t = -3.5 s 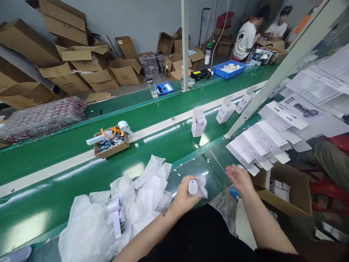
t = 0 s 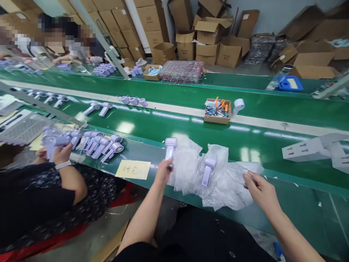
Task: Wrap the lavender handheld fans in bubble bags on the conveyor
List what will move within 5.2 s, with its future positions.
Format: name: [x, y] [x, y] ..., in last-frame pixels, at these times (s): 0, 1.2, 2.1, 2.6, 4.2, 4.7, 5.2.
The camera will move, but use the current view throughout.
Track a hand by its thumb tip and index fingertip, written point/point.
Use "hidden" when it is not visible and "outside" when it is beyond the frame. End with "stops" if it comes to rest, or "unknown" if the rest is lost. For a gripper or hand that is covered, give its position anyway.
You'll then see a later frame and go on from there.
lavender handheld fan: [170, 150] [333, 232] [337, 252] [343, 255] hidden outside outside
clear bubble bag: [245, 177] [272, 180] [278, 188] [284, 185] outside outside [341, 204]
left hand: [174, 160]/[174, 163] [285, 189]/[277, 182] [279, 202]/[275, 201] [285, 200]/[288, 200] outside outside outside/[338, 194]
right hand: [244, 177]/[244, 174] [309, 208]/[295, 187] [304, 226]/[299, 208] [303, 223]/[300, 209] outside unknown

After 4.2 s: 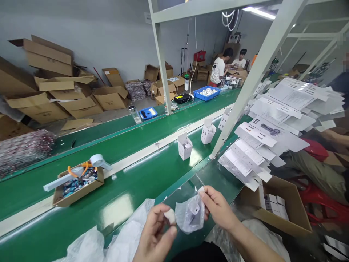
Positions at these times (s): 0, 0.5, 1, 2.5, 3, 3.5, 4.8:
lavender handheld fan: [192, 213] [188, 198] [171, 212] [171, 211] hidden hidden hidden
clear bubble bag: [190, 215] [187, 195] [168, 212] [167, 212] hidden hidden [166, 155]
white product box: [267, 134] [269, 136] [268, 141] [189, 189] [190, 161] [190, 141] [190, 141]
lavender handheld fan: hidden hidden hidden outside outside outside [178, 230]
left hand: [176, 225]/[169, 204] [179, 192]/[179, 196] [157, 207]/[158, 211] [167, 258]/[166, 242] outside outside [127, 239]/[132, 224]
right hand: [201, 190]/[200, 199] [264, 146]/[270, 151] [264, 146]/[268, 148] [178, 214]/[178, 194] unknown

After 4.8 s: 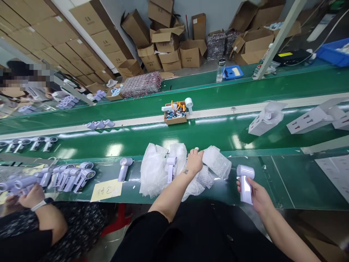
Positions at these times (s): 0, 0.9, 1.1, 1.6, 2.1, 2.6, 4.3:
lavender handheld fan: [245, 183] [248, 206] [247, 210] [259, 219] [259, 214] [276, 208] [268, 161]
clear bubble bag: [216, 162] [227, 169] [232, 174] [235, 180] [252, 184] [267, 172] [263, 157]
left hand: [205, 161]/[209, 156] [230, 178]/[231, 179] [234, 181]/[238, 182] [230, 176]/[233, 176] [239, 187]/[243, 187] [267, 192]/[271, 194] [260, 149]/[251, 144]
right hand: [245, 178]/[242, 178] [244, 197]/[243, 191] [243, 202]/[239, 190] [258, 208]/[256, 200] [257, 201]/[255, 199] [275, 197]/[273, 201] [267, 185]/[276, 169]

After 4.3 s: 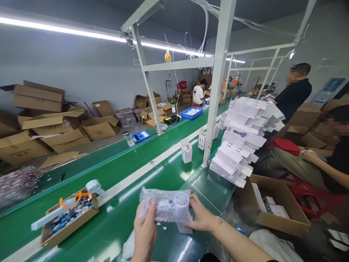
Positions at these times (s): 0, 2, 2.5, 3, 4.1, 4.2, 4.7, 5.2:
white product box: [184, 222] hidden hidden [180, 159] stops
lavender handheld fan: hidden hidden hidden outside [182, 239] [186, 242] [185, 239] [183, 261]
clear bubble bag: [139, 238] [139, 238] [139, 238] [139, 238] [154, 231] [156, 218] [161, 212] [165, 217]
left hand: [156, 202]/[154, 200] outside outside outside [140, 232]/[142, 227] [154, 229]/[154, 226] [159, 231]/[161, 232] [165, 238]/[167, 238]

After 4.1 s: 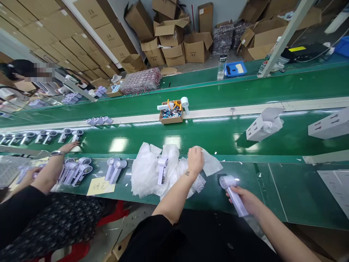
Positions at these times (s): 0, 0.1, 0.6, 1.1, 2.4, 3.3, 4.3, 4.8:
lavender handheld fan: [233, 194] [236, 198] [241, 202] [231, 218] outside [234, 258] [317, 256] [314, 225]
clear bubble bag: [210, 162] [215, 156] [218, 154] [222, 161] [227, 176] [232, 179] [259, 206] [250, 195]
left hand: [203, 156]/[205, 154] [213, 164]/[213, 162] [214, 166]/[214, 166] [217, 175]/[218, 176] [233, 202]/[228, 205] [223, 208]/[226, 208] [265, 216]/[262, 203] [259, 191]/[254, 192]
right hand: [230, 186]/[230, 186] [232, 191]/[231, 191] [239, 196]/[237, 191] [234, 208]/[231, 199] [230, 232]/[233, 212] [236, 216]/[238, 210] [298, 231]/[294, 239] outside

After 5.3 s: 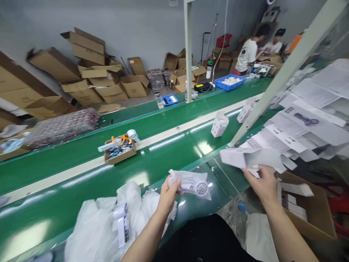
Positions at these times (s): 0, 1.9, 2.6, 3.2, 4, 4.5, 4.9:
white product box: [252, 159] [199, 135] stops
lavender handheld fan: hidden outside [189, 217] [222, 222] [205, 203] [211, 234] [197, 243]
clear bubble bag: hidden hidden [163, 207] [196, 198] [178, 183] [177, 193] [183, 197]
left hand: [182, 179]/[180, 178] outside [168, 211]/[167, 206] [183, 184]/[182, 187] [186, 201]/[189, 188] [181, 200]/[182, 199] [188, 213]/[185, 212]

